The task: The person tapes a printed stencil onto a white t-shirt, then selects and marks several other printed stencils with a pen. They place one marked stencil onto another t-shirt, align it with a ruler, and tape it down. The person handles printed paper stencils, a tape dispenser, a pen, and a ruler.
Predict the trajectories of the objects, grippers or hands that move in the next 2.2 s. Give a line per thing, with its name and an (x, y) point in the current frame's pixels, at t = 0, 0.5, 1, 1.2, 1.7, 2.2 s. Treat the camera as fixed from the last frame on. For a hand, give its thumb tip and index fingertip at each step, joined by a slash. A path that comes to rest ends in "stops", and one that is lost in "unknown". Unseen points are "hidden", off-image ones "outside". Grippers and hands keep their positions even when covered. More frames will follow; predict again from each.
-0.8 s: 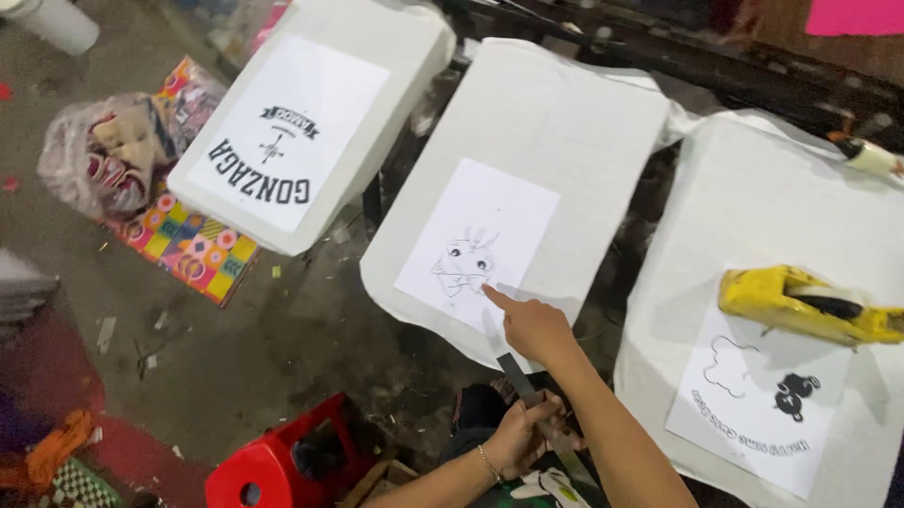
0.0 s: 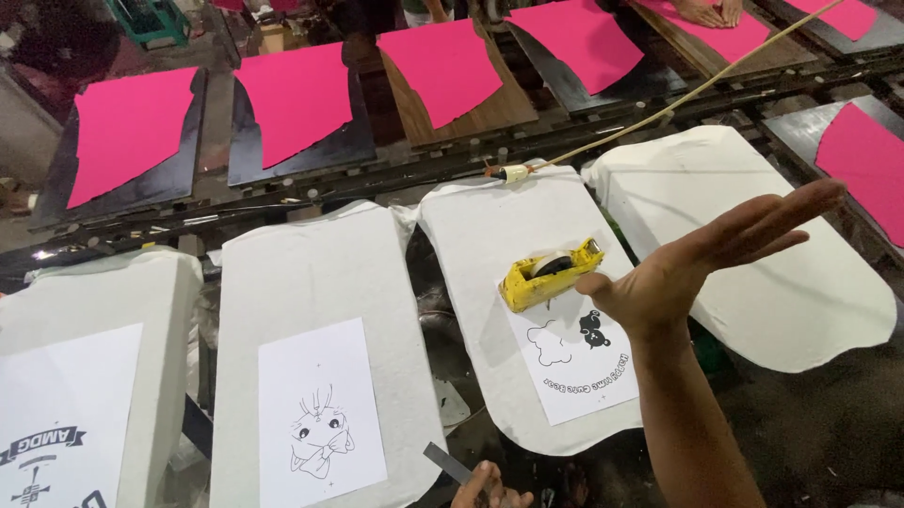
dark metal ruler: (458, 470) (449, 452) (439, 433) (445, 430) (445, 437) (597, 421)
right hand: (574, 287)/(780, 198) (447, 414)/(443, 380) (477, 465)/(477, 449) (477, 457)/(482, 446) (484, 456)/(488, 453) (609, 466)/(599, 427)

